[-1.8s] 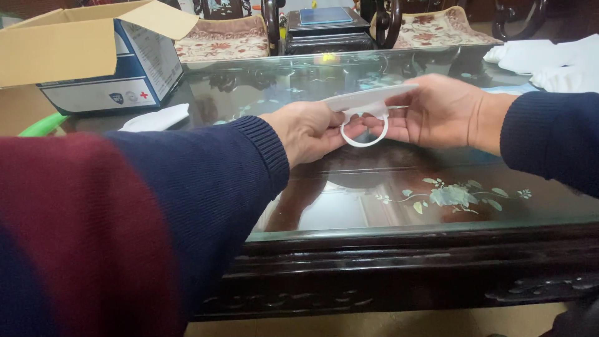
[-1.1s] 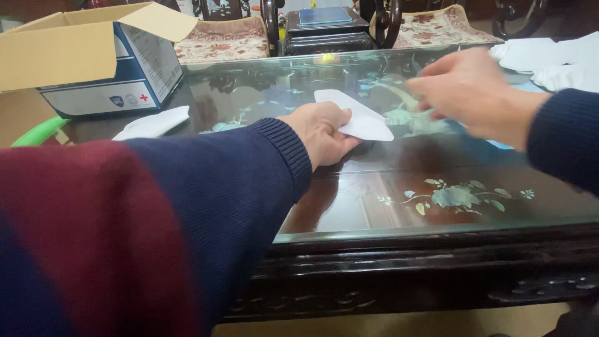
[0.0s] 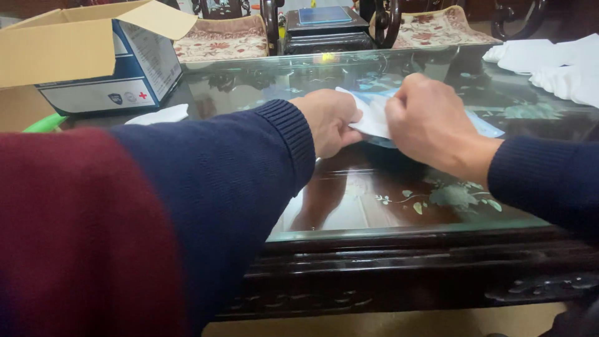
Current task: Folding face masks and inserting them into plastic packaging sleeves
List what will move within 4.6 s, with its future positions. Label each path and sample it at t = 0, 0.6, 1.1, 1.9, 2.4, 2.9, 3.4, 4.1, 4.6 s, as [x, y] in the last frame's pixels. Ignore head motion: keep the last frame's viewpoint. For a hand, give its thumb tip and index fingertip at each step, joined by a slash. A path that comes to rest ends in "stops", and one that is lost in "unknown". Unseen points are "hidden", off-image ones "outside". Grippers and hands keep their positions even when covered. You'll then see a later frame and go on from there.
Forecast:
white folded face mask: [159, 115] [159, 115] [159, 115] [159, 115] [159, 115] [159, 115] [156, 122] [157, 79] [359, 98]
blue and white plastic mask pouch: [416, 114] [404, 126] [399, 125] [402, 125] [466, 116] [496, 112] stops
left hand: [358, 109]/[353, 116] [396, 88]/[388, 108] [376, 134]/[375, 127] [378, 141]/[360, 130] [301, 122]/[312, 120] [286, 121]/[290, 113] [159, 138]/[103, 137] [147, 88]/[142, 94] [321, 109]/[328, 105]
right hand: [400, 98]/[402, 120] [399, 93]/[406, 121] [402, 105]/[390, 101] [391, 113]/[393, 125] [468, 109]/[486, 132] [502, 100]/[520, 124] [502, 103]/[524, 123] [502, 103]/[527, 123] [502, 104]/[526, 110]

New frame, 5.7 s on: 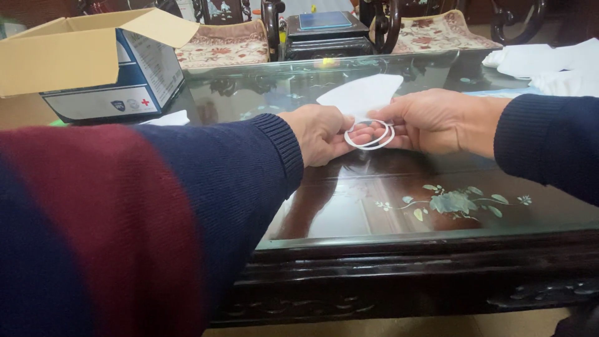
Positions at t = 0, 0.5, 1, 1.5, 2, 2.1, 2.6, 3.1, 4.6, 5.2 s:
white folded face mask: [361, 97] [367, 108] [361, 122] [363, 125] [390, 118] [379, 117] [359, 123] hidden hidden hidden
blue and white plastic mask pouch: [496, 94] [496, 94] [496, 94] [485, 115] [422, 110] [418, 115] [396, 128] [407, 132] [400, 131] [493, 114]
left hand: [354, 117]/[358, 128] [347, 112]/[355, 120] [350, 118]/[355, 110] [348, 120]/[351, 113] [379, 112]/[381, 110] [367, 119]/[364, 111] [351, 116]/[374, 106] [381, 143]/[388, 123] [344, 133]/[339, 136] [311, 126]/[314, 123]
right hand: [363, 119]/[368, 120] [372, 110]/[365, 115] [392, 100]/[405, 98] [470, 121]/[490, 113] [440, 98]/[448, 125] [419, 103]/[417, 120] [404, 87]/[411, 102] [410, 109]/[403, 119] [397, 123]/[408, 121] [500, 106]/[518, 123]

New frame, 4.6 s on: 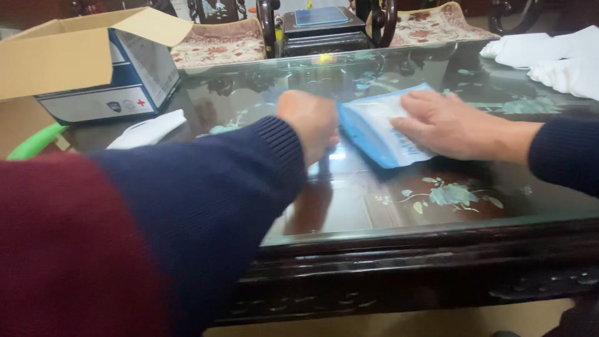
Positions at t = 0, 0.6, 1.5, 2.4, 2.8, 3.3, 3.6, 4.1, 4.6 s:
white folded face mask: [150, 130] [150, 130] [149, 126] [352, 97] [354, 93] [343, 97] [345, 91] [353, 112] [354, 114]
blue and white plastic mask pouch: [393, 126] [489, 107] [488, 112] [489, 107] [495, 84] stops
left hand: [339, 129]/[334, 133] [305, 124]/[308, 120] [154, 144]/[108, 147] [332, 108]/[326, 113] [334, 104]/[333, 110] [345, 108]/[345, 119] [346, 110]/[349, 119] [336, 108]/[343, 112] [347, 113]/[344, 105]
right hand: [391, 118]/[402, 116] [496, 98]/[514, 115] [492, 99]/[517, 118] [491, 98]/[516, 107] [411, 52]/[413, 67] [355, 112]/[359, 117] [351, 110]/[360, 113] [361, 115]/[358, 112] [388, 94]/[402, 87]

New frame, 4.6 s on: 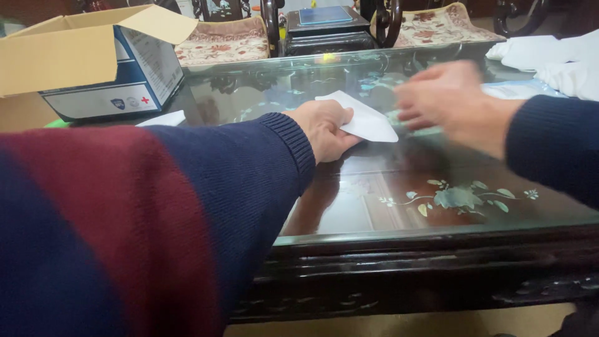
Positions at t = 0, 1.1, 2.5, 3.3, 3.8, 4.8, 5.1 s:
white folded face mask: [361, 116] [391, 115] hidden hidden hidden hidden hidden
white folded face mask: [164, 119] [164, 119] [164, 119] [164, 119] [164, 119] [153, 127] [159, 114]
blue and white plastic mask pouch: [513, 93] [420, 106] [402, 128] [404, 127] [420, 116] [483, 109] [484, 109]
left hand: [351, 114]/[348, 106] [375, 112]/[377, 106] [344, 135]/[356, 153] [357, 135]/[367, 137] [321, 124]/[324, 120] [149, 145]/[104, 144] [149, 126]/[120, 134]
right hand: [393, 96]/[407, 89] [437, 94]/[444, 121] [410, 102]/[401, 93] [401, 105]/[411, 128] [423, 106]/[440, 126] [490, 97]/[505, 118] [489, 96]/[505, 118]

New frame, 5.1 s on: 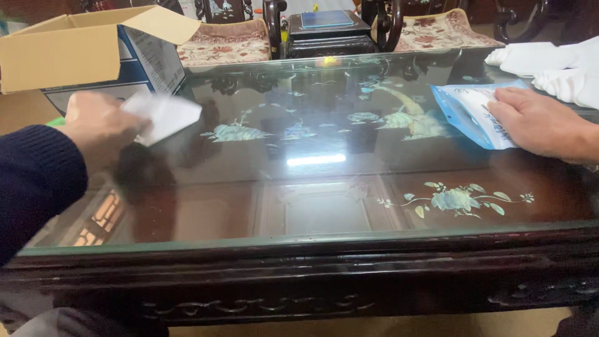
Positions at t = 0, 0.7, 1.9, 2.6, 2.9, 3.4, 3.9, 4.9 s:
white folded face mask: [164, 114] [365, 100] [367, 104] [368, 120] [369, 121] [370, 121] [379, 118] hidden
blue and white plastic mask pouch: [484, 113] [482, 113] [504, 90] [504, 90] [504, 90] [470, 108] [422, 117] [403, 128]
left hand: [153, 126]/[125, 133] [343, 115]/[341, 115] [354, 117]/[352, 119] [356, 107]/[358, 102] [354, 116]/[354, 110] [356, 119]/[356, 108] [369, 130]/[358, 115] [365, 145]/[378, 117]
right hand: [489, 101]/[506, 123] [491, 92]/[515, 113] [383, 106]/[374, 114] [383, 112]/[388, 108] [455, 91]/[469, 75] [483, 104]/[481, 118] [407, 102]/[404, 121] [400, 97]/[410, 124]

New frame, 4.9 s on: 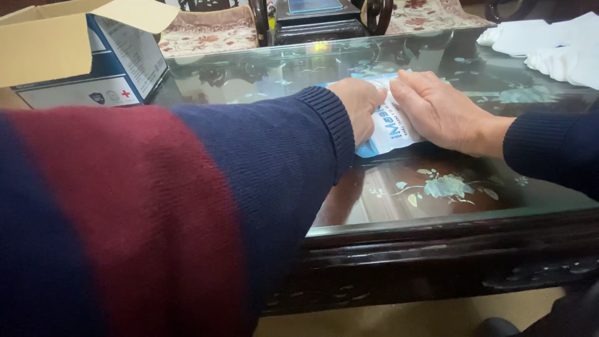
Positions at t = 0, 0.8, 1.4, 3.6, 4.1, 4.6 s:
blue and white plastic mask pouch: [391, 114] [387, 115] [301, 39] hidden hidden hidden
stack of white face masks: [564, 66] [564, 66] [564, 66] hidden [527, 72] [336, 48]
left hand: [355, 133]/[368, 103] [361, 133]/[353, 116] [256, 26]/[274, 40] [283, 108]/[268, 106] [276, 108]/[267, 107] [278, 72]/[287, 92]
right hand: [388, 81]/[399, 110] [389, 91]/[393, 99] [418, 86]/[435, 96] unknown

